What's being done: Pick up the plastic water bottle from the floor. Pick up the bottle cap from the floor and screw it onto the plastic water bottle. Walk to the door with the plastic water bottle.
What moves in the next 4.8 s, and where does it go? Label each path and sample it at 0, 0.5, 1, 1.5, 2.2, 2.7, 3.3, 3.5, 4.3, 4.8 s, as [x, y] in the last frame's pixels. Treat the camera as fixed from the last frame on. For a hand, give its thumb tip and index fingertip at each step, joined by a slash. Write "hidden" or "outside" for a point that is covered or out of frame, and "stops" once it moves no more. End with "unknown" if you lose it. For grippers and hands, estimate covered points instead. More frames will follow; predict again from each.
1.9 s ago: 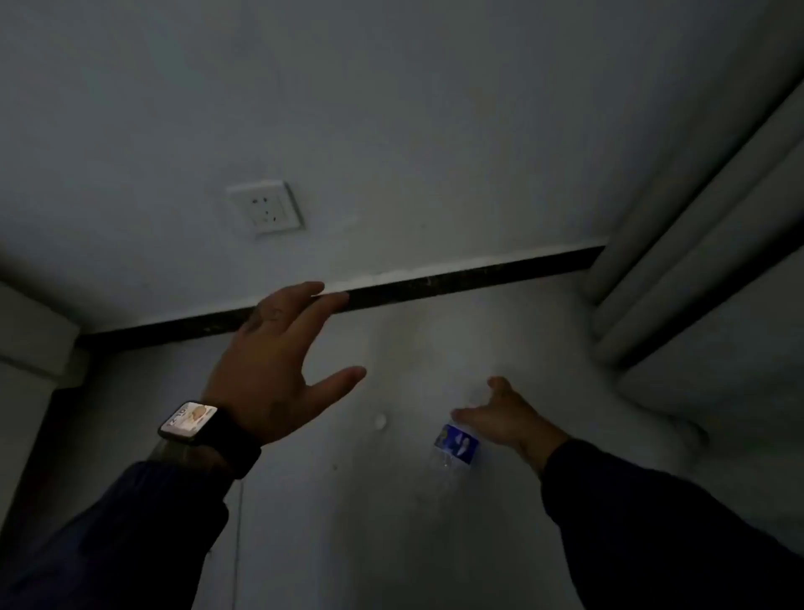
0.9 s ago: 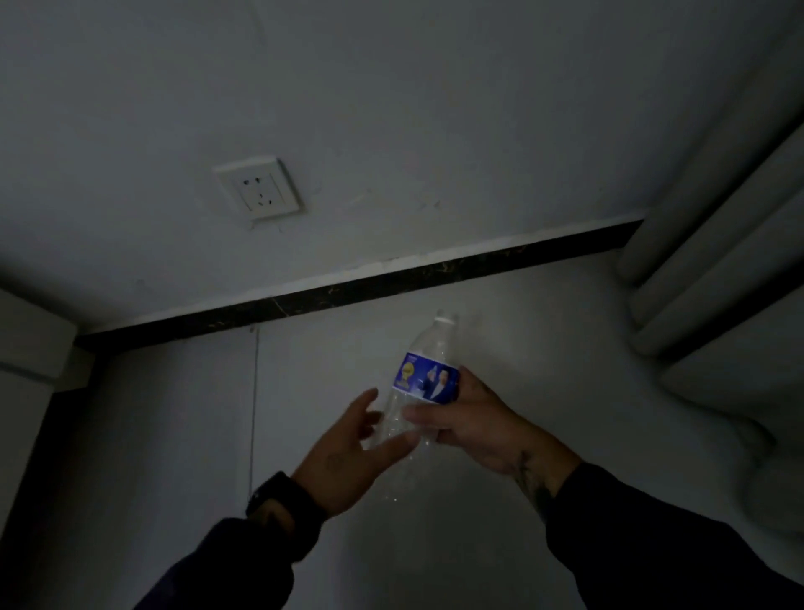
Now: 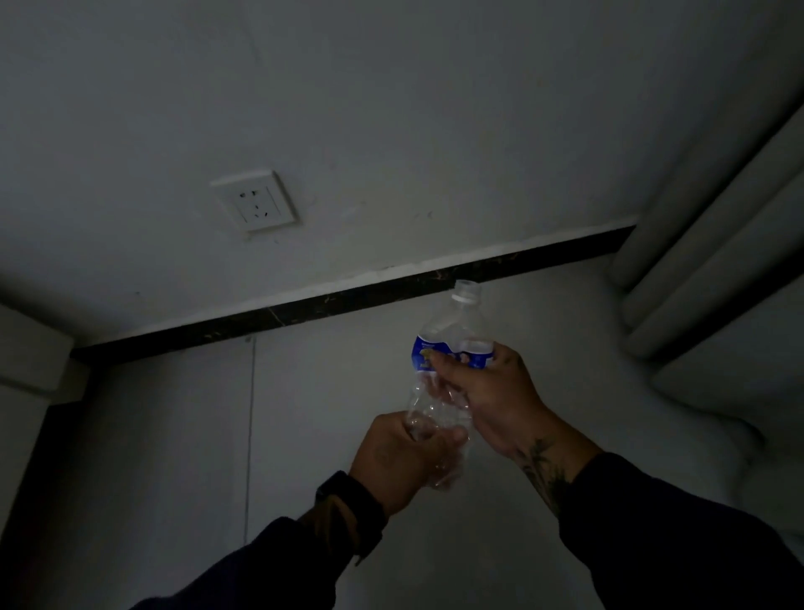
clear plastic water bottle with blue label: [446, 387] [517, 376] [528, 378] [535, 227] hidden hidden hidden hidden hidden hidden
white bottle cap: [392, 429] [392, 429] [404, 402] [385, 199] hidden hidden hidden hidden hidden hidden
left hand: [466, 429]/[456, 458] [391, 442]/[385, 399] [403, 435]/[399, 420] [399, 249]/[394, 221] unknown
right hand: [427, 359]/[430, 347] [494, 358]/[498, 340] [503, 365]/[511, 343] [488, 219]/[499, 204] unknown

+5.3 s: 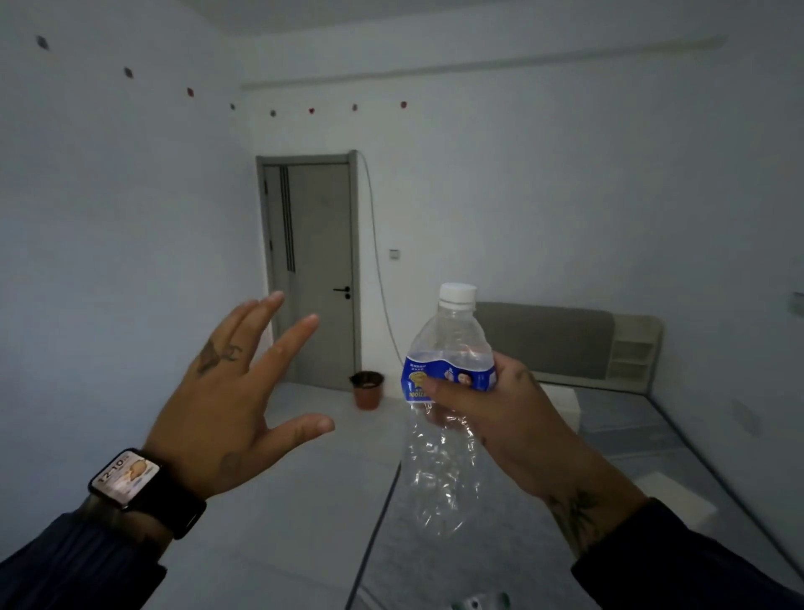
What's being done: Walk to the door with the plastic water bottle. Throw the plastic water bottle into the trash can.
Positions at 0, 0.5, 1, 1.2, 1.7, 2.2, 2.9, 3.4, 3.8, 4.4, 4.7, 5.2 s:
clear plastic water bottle with blue label: [446, 413] [322, 365] [304, 324] [300, 304] [296, 281] [306, 264] [347, 259] [359, 256] [364, 252] [374, 271] [374, 302] [369, 359]
white bottle cap: [457, 294] [329, 283] [310, 272] [307, 260] [301, 246] [312, 235] [351, 237] [363, 237] [368, 236] [378, 256] [378, 287] [379, 346]
left hand: [330, 419]/[311, 312] [226, 357]/[217, 285] [250, 319]/[244, 273] [254, 302]/[249, 262] [262, 278]/[260, 248] [277, 257]/[278, 235] [323, 255]/[323, 238] [339, 252]/[338, 238] [348, 248]/[348, 237] [361, 267]/[361, 256] [362, 293]/[361, 282] [361, 337]/[361, 326]
right hand: [426, 390]/[433, 356] [306, 344]/[317, 324] [295, 311]/[304, 299] [293, 294]/[299, 284] [290, 273]/[296, 265] [303, 258]/[306, 252] [344, 254]/[347, 249] [357, 251]/[359, 248] [362, 248]/[365, 245] [374, 269]/[374, 265] [373, 300]/[375, 298] [372, 355]/[375, 353]

